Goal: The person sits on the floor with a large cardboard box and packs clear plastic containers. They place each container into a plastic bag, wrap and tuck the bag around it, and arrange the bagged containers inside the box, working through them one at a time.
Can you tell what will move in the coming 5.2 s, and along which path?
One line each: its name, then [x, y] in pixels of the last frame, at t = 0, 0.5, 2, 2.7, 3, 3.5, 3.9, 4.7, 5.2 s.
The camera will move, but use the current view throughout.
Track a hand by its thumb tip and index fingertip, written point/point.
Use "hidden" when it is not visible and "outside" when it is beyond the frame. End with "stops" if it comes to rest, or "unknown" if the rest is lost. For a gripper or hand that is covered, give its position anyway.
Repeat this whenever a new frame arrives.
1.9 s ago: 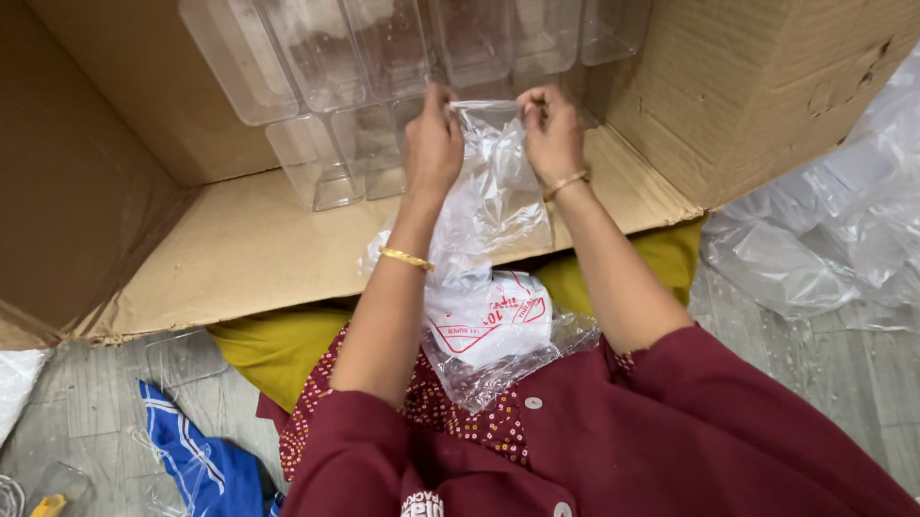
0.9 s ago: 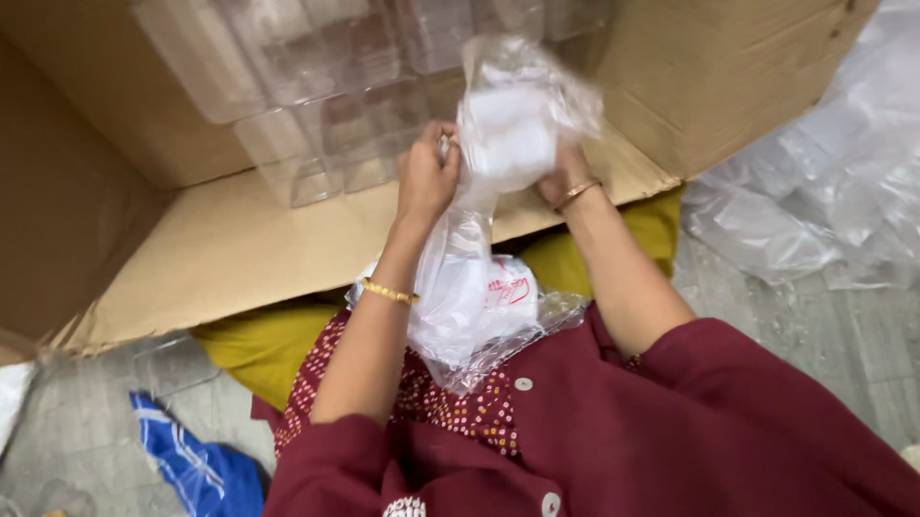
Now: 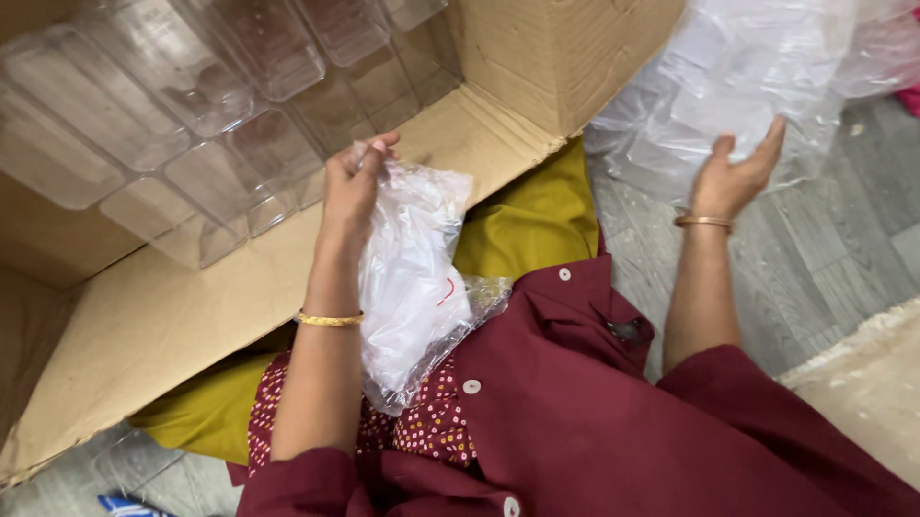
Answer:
clear plastic container: hidden [337, 128] [345, 137] [377, 166] [400, 182] [704, 101] [747, 58] hidden hidden
thin clear plastic bag: [410, 237] [398, 238] [389, 205] [364, 108] [411, 203] [683, 117] [741, 73] hidden hidden
thin clear plastic bag: hidden hidden hidden hidden hidden [378, 234] [373, 232] [362, 235] [327, 252]
left hand: [381, 143]/[394, 139] [360, 139]/[377, 145] [302, 147]/[297, 109] [352, 197]/[339, 180] [344, 156]/[340, 141] [340, 137]/[342, 124] [332, 154]/[344, 145] [323, 175]/[328, 163] [299, 174]/[303, 162]
right hand: [729, 132]/[741, 117] [394, 153]/[390, 150] [369, 104]/[357, 83] [376, 158]/[375, 146] [379, 125]/[356, 141] [806, 68]/[761, 57] [725, 59]/[767, 32] [349, 161]/[343, 157] [333, 166]/[325, 161]

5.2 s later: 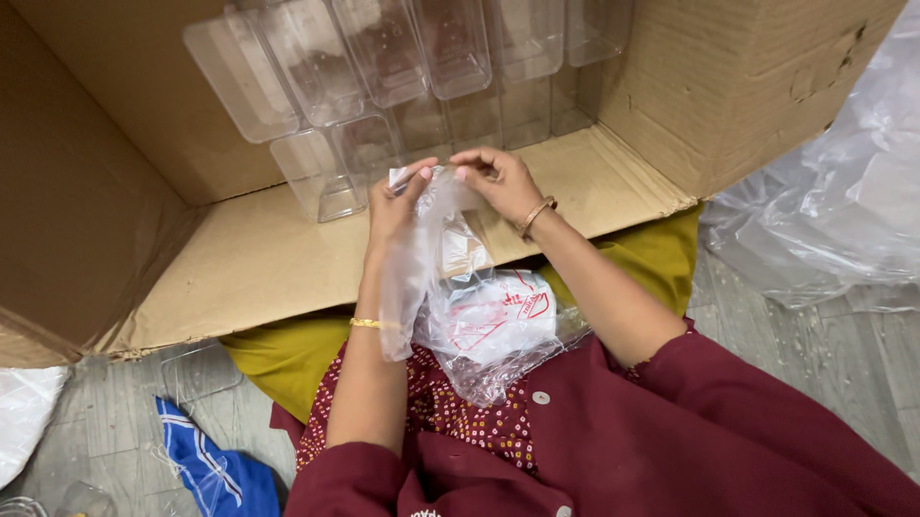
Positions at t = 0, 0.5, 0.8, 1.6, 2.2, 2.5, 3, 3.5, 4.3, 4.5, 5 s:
clear plastic container: [371, 149] [371, 149] [371, 149] [371, 149] [371, 149] [372, 147] [441, 159] [443, 177] [484, 184] [848, 137] [916, 168]
thin clear plastic bag: [428, 247] [435, 247] [427, 241] [407, 253] [401, 205] [394, 203] [453, 194] [436, 107] [467, 177] [831, 135] [911, 183]
thin clear plastic bag: hidden hidden hidden hidden [385, 316] [382, 286] [406, 289] [461, 232] [500, 269] [499, 249] [508, 240]
left hand: [429, 172]/[434, 163] [434, 172]/[431, 173] [393, 159]/[403, 183] [352, 161]/[380, 173] [346, 152]/[344, 152] [333, 153]/[333, 125] [401, 148]/[405, 129] [404, 166]/[416, 157] [468, 171]/[476, 164] [452, 167]/[460, 158] [470, 186]/[469, 159]
right hand: [461, 174]/[455, 167] [450, 173]/[447, 172] [451, 171]/[438, 179] [408, 157]/[407, 166] [408, 106]/[404, 109] [406, 120]/[383, 96] [475, 130]/[464, 107] [439, 135]/[438, 131] [520, 220]/[532, 154] [900, 160]/[916, 152] [777, 73]/[815, 40]

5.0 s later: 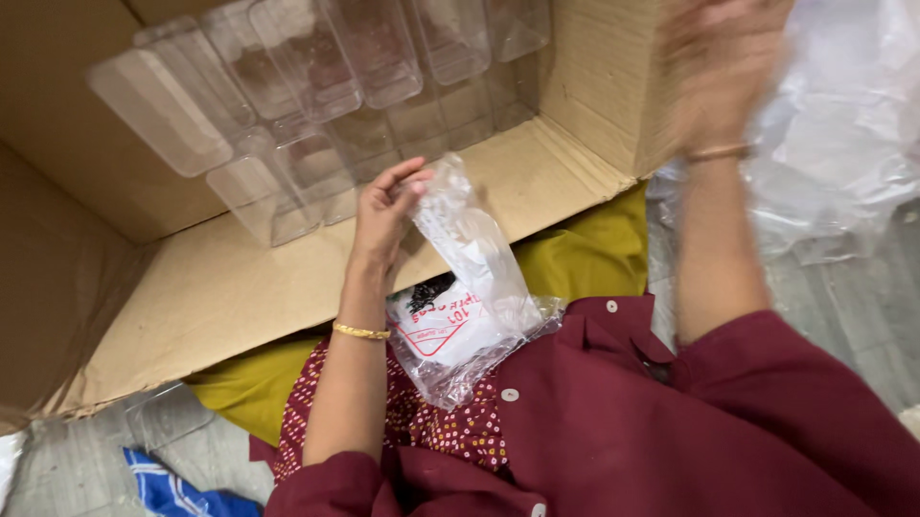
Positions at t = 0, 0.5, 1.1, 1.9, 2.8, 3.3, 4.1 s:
clear plastic container: [319, 172] [319, 172] [320, 169] [413, 185] [732, 285] [747, 226] [855, 184]
thin clear plastic bag: [467, 237] [464, 227] [361, 191] [410, 143] [750, 282] [755, 235] [859, 200]
left hand: [421, 187]/[418, 161] [427, 190]/[424, 170] [290, 168]/[278, 155] [379, 202]/[388, 199] [560, 186]/[560, 180] [555, 191]/[560, 187] [564, 190]/[569, 188]
right hand: [697, 45]/[728, 9] [450, 152]/[449, 155] [336, 122]/[331, 117] [410, 171]/[415, 171] [727, 296]/[709, 286] [765, 203]/[726, 255] [842, 122]/[828, 171]

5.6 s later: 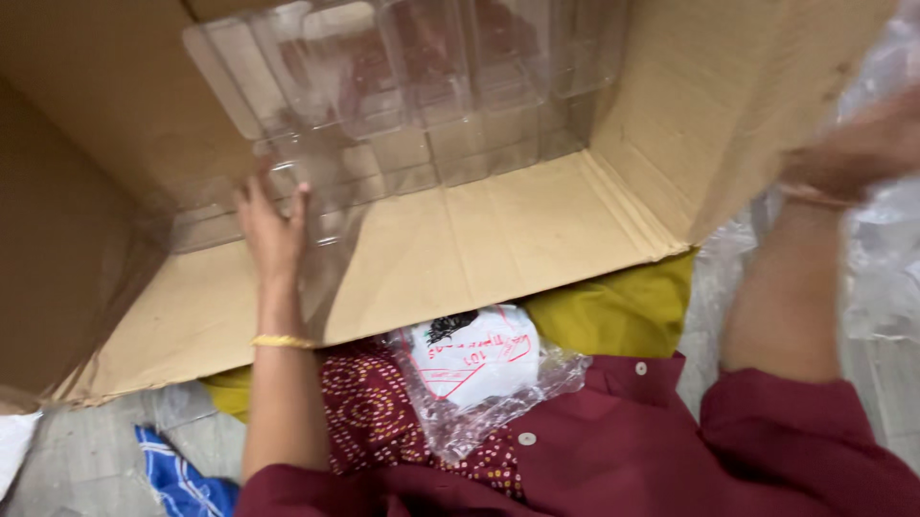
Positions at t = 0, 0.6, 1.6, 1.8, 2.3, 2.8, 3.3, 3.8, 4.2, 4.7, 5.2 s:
clear plastic container: hidden [572, 118] [578, 135] [531, 152] [433, 212] stops
clear plastic container: [208, 227] [208, 227] [208, 227] [208, 227] [208, 227] [207, 218] [278, 233] [367, 220] [362, 224] [377, 226] [364, 223]
clear plastic container: hidden hidden hidden hidden [570, 107] [570, 107] [570, 102] [571, 121] [500, 181] [498, 196] [498, 196]
clear plastic container: hidden hidden hidden hidden hidden hidden hidden hidden hidden [562, 92] [435, 87]
left hand: [306, 181]/[262, 152] [345, 77]/[307, 51] [220, 197]/[205, 196] [261, 188]/[245, 179] [232, 213]/[198, 182] [256, 227]/[203, 190] [274, 225]/[250, 203] [371, 222]/[335, 171] [350, 217]/[325, 173] [347, 223]/[349, 206] [254, 213]/[242, 193]

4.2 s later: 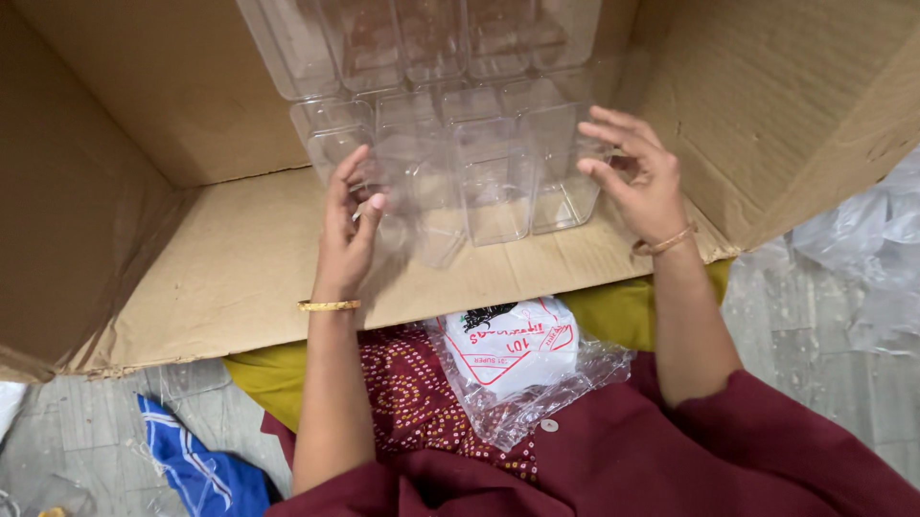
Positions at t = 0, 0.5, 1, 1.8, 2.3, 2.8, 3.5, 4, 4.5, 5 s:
red-printed packet of plastic bags: [515, 355] [515, 355] [515, 355] [515, 355] [515, 355] [515, 355] [515, 355] [515, 355] [515, 355] [610, 395]
clear plastic container: hidden [612, 81] [527, 67] [343, 215] [349, 222] stops
row of clear plastic containers: [402, 40] [402, 40] [402, 40] [405, 36] [400, 31] [423, 148] [464, 240] [460, 231] [455, 222] [462, 269]
clear plastic container: [566, 32] [566, 32] [566, 28] [566, 22] [574, 17] [724, 102] [722, 201] [519, 271] [471, 327] [471, 327]
left hand: [387, 195]/[364, 146] [377, 200]/[379, 183] [287, 184]/[271, 160] [282, 182]/[303, 176] [253, 18]/[273, 31] [259, 203]/[202, 174] [279, 243]/[320, 187] [278, 242]/[322, 184] [274, 236]/[310, 181] [231, 376]/[238, 271]
right hand: [586, 164]/[588, 127] [590, 95]/[623, 36] [570, 85]/[638, 21] [576, 17]/outside [571, 28]/[580, 5] [690, 169]/[737, 106] [704, 247]/[774, 171] [495, 326]/[537, 248] [599, 369]/[595, 304] [729, 348]/[706, 343]

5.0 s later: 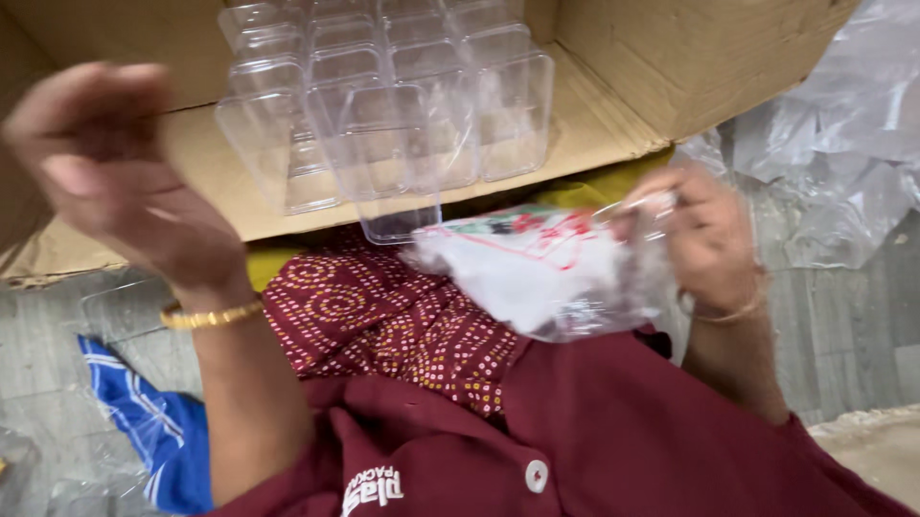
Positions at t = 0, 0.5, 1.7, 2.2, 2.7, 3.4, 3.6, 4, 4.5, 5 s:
red-printed packet of plastic bags: [546, 270] [677, 232] [561, 197] [555, 203] [550, 203] [553, 203] [555, 202] [594, 174] [445, 124] [295, 311]
sheaf of translucent white plastic bags: hidden hidden hidden hidden hidden hidden hidden [684, 137] [661, 79] outside
left hand: [123, 181]/[132, 92] [570, 251]/[598, 199] [536, 217]/[524, 158] [538, 217]/[526, 154] [536, 213]/[522, 156] [536, 214]/[527, 153] [537, 213]/[529, 151] [551, 204]/[556, 122] [346, 238]/[324, 126] [235, 332]/[206, 269]
right hand: [649, 201]/[631, 204] [809, 137]/[796, 137] [671, 127]/[649, 100] [619, 160]/[616, 141] [570, 173]/[610, 133] [573, 198]/[598, 182] [577, 200]/[597, 181] [707, 134]/[707, 121] [749, 45]/[742, 35] [795, 6]/outside

